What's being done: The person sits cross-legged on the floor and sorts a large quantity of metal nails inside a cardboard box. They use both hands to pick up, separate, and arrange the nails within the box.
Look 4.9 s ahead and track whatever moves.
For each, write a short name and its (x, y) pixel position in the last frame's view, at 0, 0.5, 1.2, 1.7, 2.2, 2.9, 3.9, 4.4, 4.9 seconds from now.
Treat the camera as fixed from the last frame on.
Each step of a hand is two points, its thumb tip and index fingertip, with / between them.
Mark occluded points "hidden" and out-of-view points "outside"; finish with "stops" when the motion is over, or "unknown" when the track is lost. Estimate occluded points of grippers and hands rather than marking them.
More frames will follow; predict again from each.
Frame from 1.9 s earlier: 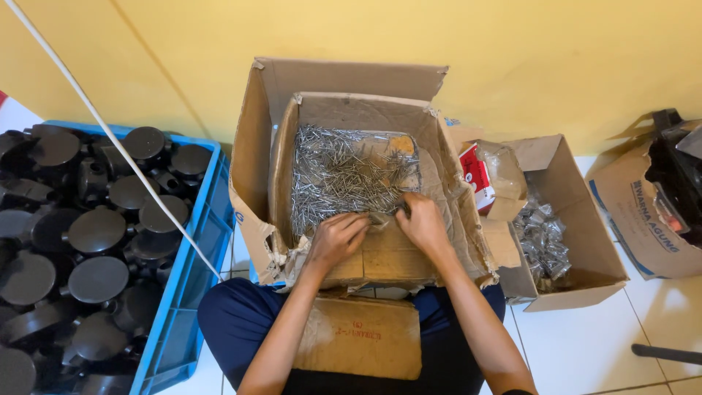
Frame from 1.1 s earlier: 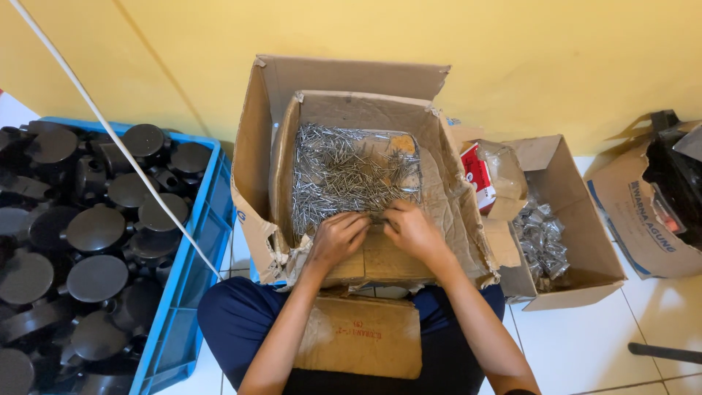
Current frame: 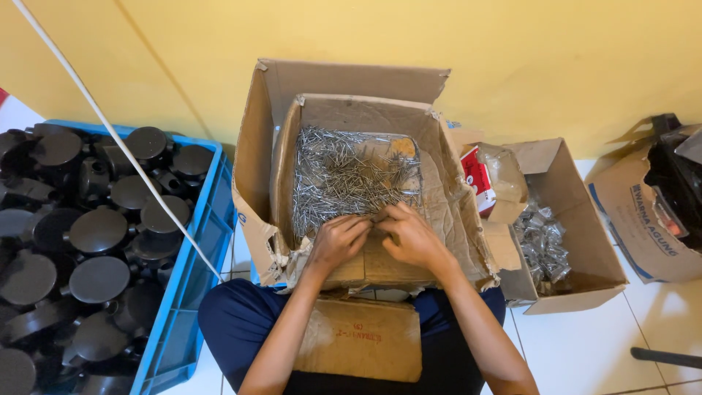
bundle of metal nails: (373, 221) (375, 220) (376, 222) (375, 219) (376, 218) (393, 137) (376, 152) (373, 149) (375, 154)
small bunch of metal nails: hidden hidden hidden hidden hidden (406, 139) (397, 158) (412, 146) (413, 142)
left hand: (366, 228)/(369, 226) (370, 227)/(371, 226) (367, 227)/(371, 225) (368, 225)/(370, 223) (369, 226)/(373, 225) (393, 144)/(396, 142) (379, 154)/(379, 148) (376, 150)/(379, 146) (379, 156)/(381, 147)
right hand: (385, 241)/(384, 235) (397, 209)/(393, 202) (402, 183)/(393, 180) (396, 189)/(393, 178) (386, 224)/(383, 216) (402, 143)/(398, 137) (396, 166)/(396, 163) (405, 151)/(400, 145) (400, 140)/(398, 133)

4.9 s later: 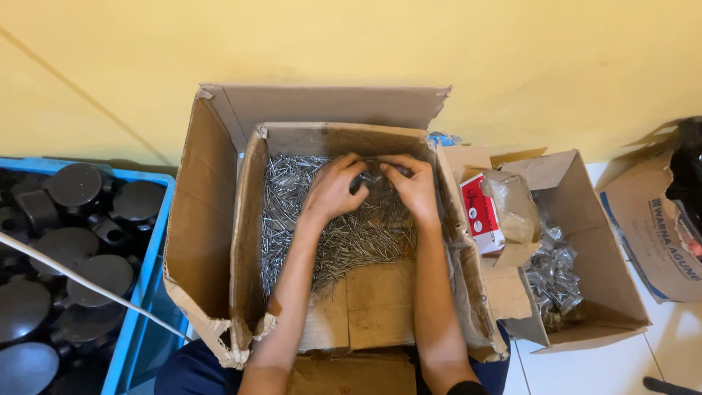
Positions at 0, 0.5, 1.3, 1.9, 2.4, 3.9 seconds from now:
small bunch of metal nails: (401, 171) (389, 172) (387, 179) (392, 182) (387, 189) (394, 181)
left hand: (362, 185)/(365, 172) (358, 181)/(359, 174) (358, 183)/(359, 180) (355, 188)/(355, 181) stops
right hand: (386, 169)/(383, 160) (378, 173)/(375, 164) (373, 180)/(370, 175) (378, 186)/(374, 181) (371, 194)/(367, 187) (392, 190)/(388, 184)

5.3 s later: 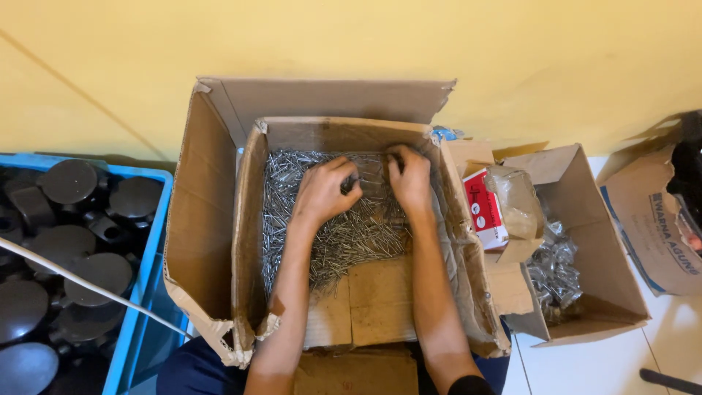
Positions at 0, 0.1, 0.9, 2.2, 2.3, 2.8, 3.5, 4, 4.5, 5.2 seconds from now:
bundle of metal nails: (348, 184) (348, 185) (348, 184) (347, 185) (347, 185) (349, 185) (349, 185) (347, 184) (349, 183) (352, 271)
small bunch of metal nails: (396, 162) (393, 162) (395, 164) (391, 168) (393, 171) (383, 178) (382, 186) (396, 182) (396, 184) hidden
left hand: (357, 184)/(352, 180) (357, 184)/(353, 182) (356, 184)/(352, 181) (354, 185)/(353, 181) (354, 185)/(353, 181) (356, 185)/(355, 182) (357, 183)/(356, 180) (353, 182)/(355, 180) (360, 186)/(355, 186) (355, 275)/(355, 270)
right hand: (392, 160)/(387, 154) (388, 158)/(383, 152) (394, 165)/(391, 161) (383, 174)/(376, 164) (384, 177)/(377, 170) (373, 183)/(370, 177) (372, 187)/(369, 184) (384, 188)/(382, 182) (388, 192)/(382, 187) (393, 279)/(390, 273)

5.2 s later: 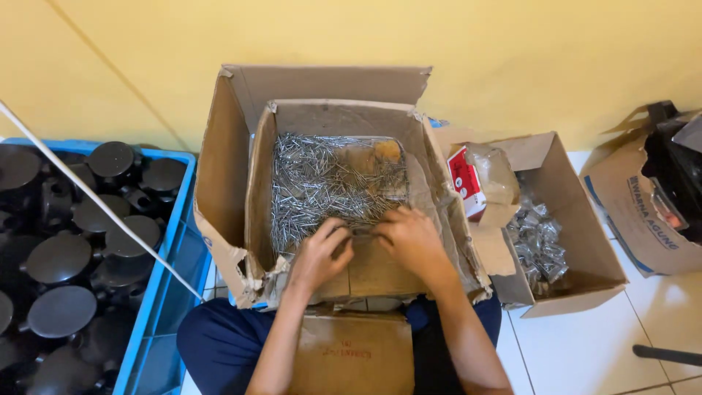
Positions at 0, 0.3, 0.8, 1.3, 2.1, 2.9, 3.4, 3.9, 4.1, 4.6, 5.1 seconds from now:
bundle of metal nails: (347, 238) (351, 249) (353, 248) (354, 248) (356, 246) (360, 250) (360, 250) (361, 252) (361, 249) stops
left hand: (349, 241)/(349, 237) (350, 259)/(350, 255) (351, 257)/(353, 253) (352, 254)/(354, 252) (354, 254)/(356, 251) (354, 255)/(356, 252) (356, 256)/(358, 252) (360, 262)/(361, 249) (359, 259)/(360, 250) stops
right hand: (381, 238)/(379, 234) (374, 252)/(374, 248) (373, 255)/(370, 251) (371, 258)/(367, 252) (370, 260)/(369, 255) (385, 235)/(382, 230) (387, 231)/(382, 227) (382, 234)/(378, 225) (384, 237)/(377, 228) (366, 249)/(364, 247) (363, 249)/(359, 245)

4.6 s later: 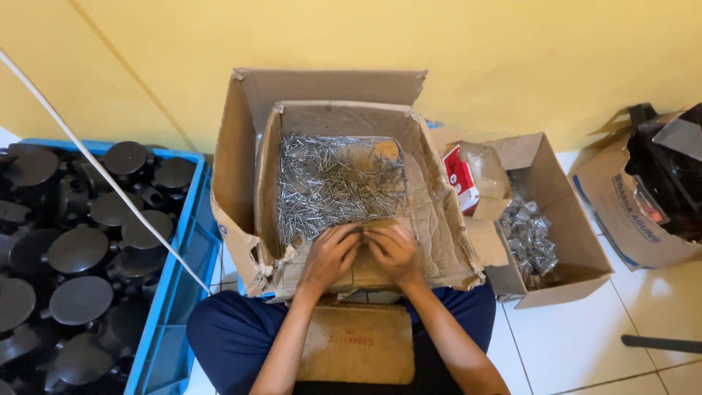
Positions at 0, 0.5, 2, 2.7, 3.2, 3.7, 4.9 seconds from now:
right hand: (366, 236)/(365, 233) (364, 236)/(360, 232) (364, 241)/(367, 247) (360, 243)/(364, 250) (371, 240)/(368, 242) (373, 221)/(373, 215) (384, 216)/(379, 215)

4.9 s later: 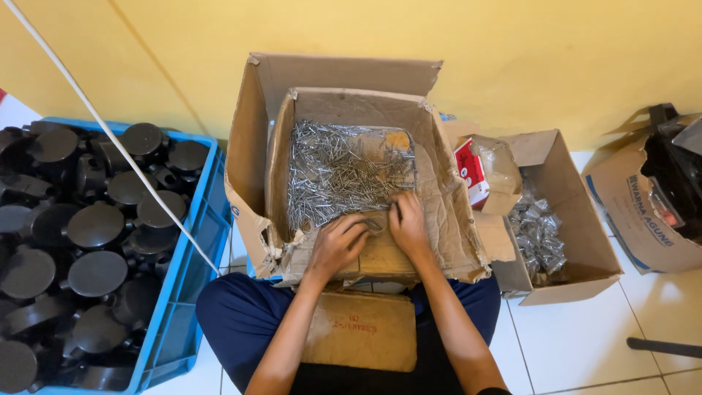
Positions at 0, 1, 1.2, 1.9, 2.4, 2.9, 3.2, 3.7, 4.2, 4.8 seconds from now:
small bunch of metal nails: (396, 212) (398, 214) (398, 215) (393, 216) (394, 221) (388, 224) (391, 220) (396, 214) (384, 213) (385, 212)
right hand: (392, 204)/(388, 203) (386, 217)/(389, 202) (385, 215)/(385, 209) (376, 223)/(376, 207) (380, 223)/(378, 213) (378, 230)/(376, 225) (378, 235)/(374, 230) (385, 215)/(380, 211) (381, 217)/(379, 210) (379, 207)/(379, 202)

